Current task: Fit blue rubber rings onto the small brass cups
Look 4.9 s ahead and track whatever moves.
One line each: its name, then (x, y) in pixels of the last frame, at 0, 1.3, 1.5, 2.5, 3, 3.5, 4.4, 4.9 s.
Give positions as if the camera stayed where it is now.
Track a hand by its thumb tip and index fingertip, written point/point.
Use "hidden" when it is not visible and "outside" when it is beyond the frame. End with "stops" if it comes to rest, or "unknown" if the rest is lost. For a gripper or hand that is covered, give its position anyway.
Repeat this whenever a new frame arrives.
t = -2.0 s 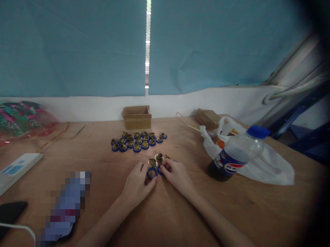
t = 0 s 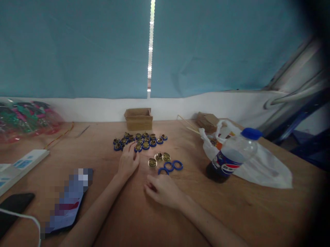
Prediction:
blue rubber ring: (138, 149) (147, 167) (145, 166) (147, 169) (146, 169) (146, 167) stops
small brass cup: (138, 146) (146, 168) (145, 169) (147, 171) (146, 173) (146, 171) (146, 169) (146, 168)
left hand: (137, 152)/(139, 143) (144, 169)/(144, 169) (146, 169)/(144, 162) (151, 175)/(148, 170) (154, 179)/(148, 169) (153, 175)/(147, 166) (153, 173)/(148, 165) (151, 171)/(148, 165)
right hand: (148, 186)/(152, 189) (149, 175)/(149, 176) (152, 171)/(149, 170) (153, 172)/(150, 168) (153, 173)/(152, 171) stops

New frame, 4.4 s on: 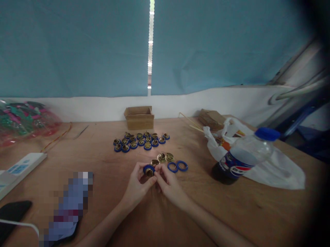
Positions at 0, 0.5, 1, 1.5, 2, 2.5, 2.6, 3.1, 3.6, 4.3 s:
blue rubber ring: (149, 169) (150, 169) (150, 168) (148, 166) (146, 167) (148, 169) (150, 170) (152, 173) (149, 170) (156, 175)
small brass cup: (149, 173) (150, 171) (150, 170) (148, 167) (147, 164) (151, 166) (154, 167) (155, 169) (166, 159) (160, 165)
left hand: (157, 176)/(151, 168) (155, 174)/(152, 167) (154, 172)/(151, 165) (150, 169)/(149, 164) (146, 169)/(147, 161) (148, 168)/(150, 161) (149, 170)/(152, 163) (150, 170)/(150, 168) (149, 168)/(149, 168) (148, 168)/(149, 165)
right hand: (155, 172)/(155, 173) (156, 174)/(156, 174) (157, 179)/(157, 174) (161, 171)/(155, 171) (160, 170)/(154, 170) (156, 171)/(156, 167) (155, 171)/(157, 166) (156, 169)/(157, 174) (168, 161)/(169, 162) (162, 171)/(164, 172)

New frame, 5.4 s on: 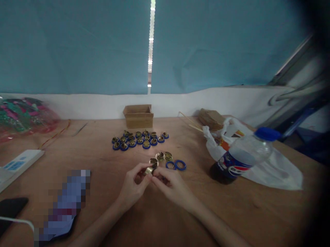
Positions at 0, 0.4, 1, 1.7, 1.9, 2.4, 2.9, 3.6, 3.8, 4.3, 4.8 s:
small brass cup: (150, 171) (150, 172) (152, 169) (141, 160) (143, 162) (146, 161) (149, 161) (152, 162) stops
small brass cup: (153, 163) (153, 163) (153, 163) (153, 163) (153, 163) (155, 163) (158, 164) (161, 166) stops
left hand: (151, 174)/(154, 165) (152, 173)/(155, 167) (152, 170)/(155, 166) (144, 164)/(145, 156) (146, 165)/(148, 156) (146, 167)/(149, 155) (146, 171)/(153, 158) (146, 171)/(150, 157) (146, 171)/(152, 160) (143, 167)/(149, 158) (145, 148)/(147, 141)
right hand: (153, 177)/(155, 183) (154, 178)/(161, 187) (151, 176)/(157, 184) (174, 152)/(170, 158) (169, 157)/(166, 161) (168, 159)/(168, 165) (165, 163)/(163, 166) (168, 164)/(168, 171) (168, 163)/(170, 172) (168, 162)/(172, 170) (150, 186)/(153, 190)

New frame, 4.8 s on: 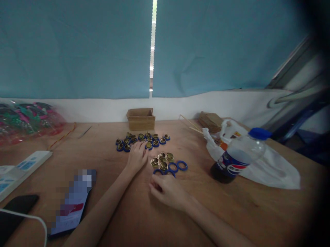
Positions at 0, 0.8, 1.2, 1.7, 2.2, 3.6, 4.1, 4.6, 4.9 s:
blue rubber ring: (148, 147) (145, 159) (152, 167) (150, 167) (150, 169) (151, 167) (152, 166) (151, 169) (151, 169)
small brass cup: (148, 145) (144, 159) (151, 169) (151, 169) (151, 171) (152, 170) (152, 170) (152, 173) (151, 173)
left hand: (147, 149)/(149, 143) (140, 159)/(141, 158) (149, 172)/(147, 172) (150, 171)/(153, 165) (152, 174)/(153, 168) (152, 174)/(152, 165) (150, 172)/(152, 164) (155, 177)/(151, 166) (154, 177)/(151, 165)
right hand: (152, 184)/(155, 189) (156, 170)/(158, 173) (153, 174)/(152, 167) (156, 171)/(155, 166) (157, 173)/(155, 168) stops

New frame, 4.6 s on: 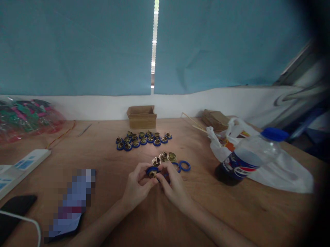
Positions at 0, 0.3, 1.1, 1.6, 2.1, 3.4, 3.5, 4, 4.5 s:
blue rubber ring: (153, 170) (152, 170) (153, 172) (152, 171) (152, 171) (150, 173) (149, 170) (144, 166) hidden
small brass cup: (153, 174) (153, 175) (155, 177) (153, 171) (156, 168) (160, 173) (160, 174) (157, 175) (157, 174)
left hand: (157, 179)/(153, 167) (156, 179)/(153, 165) (161, 184)/(156, 167) (158, 180)/(155, 165) (152, 174)/(154, 163) (148, 168)/(147, 168) (147, 166)/(146, 167) (146, 165)/(147, 162) (156, 175)/(158, 179)
right hand: (159, 172)/(158, 171) (159, 172)/(158, 170) (161, 175)/(159, 175) (160, 176)/(158, 177) (162, 167)/(159, 165) (157, 171)/(162, 174) (157, 171)/(162, 174) (156, 174)/(164, 177) (154, 182)/(164, 180)

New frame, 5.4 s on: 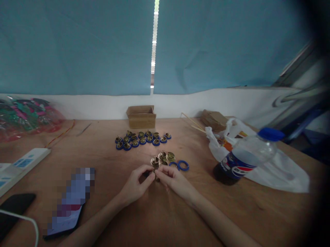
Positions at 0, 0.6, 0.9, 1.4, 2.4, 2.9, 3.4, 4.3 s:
small brass cup: (156, 174) (154, 174) (155, 176) (156, 175) (145, 163) (146, 163) (139, 163) (140, 168)
left hand: (155, 173)/(158, 174) (158, 181)/(159, 173) unknown
right hand: (155, 170)/(159, 179) (155, 173)/(160, 181) (155, 173)/(162, 182) (157, 169)/(160, 178) (167, 158)/(166, 162) (164, 160)/(165, 166) (160, 167)/(164, 177) (161, 168)/(162, 176)

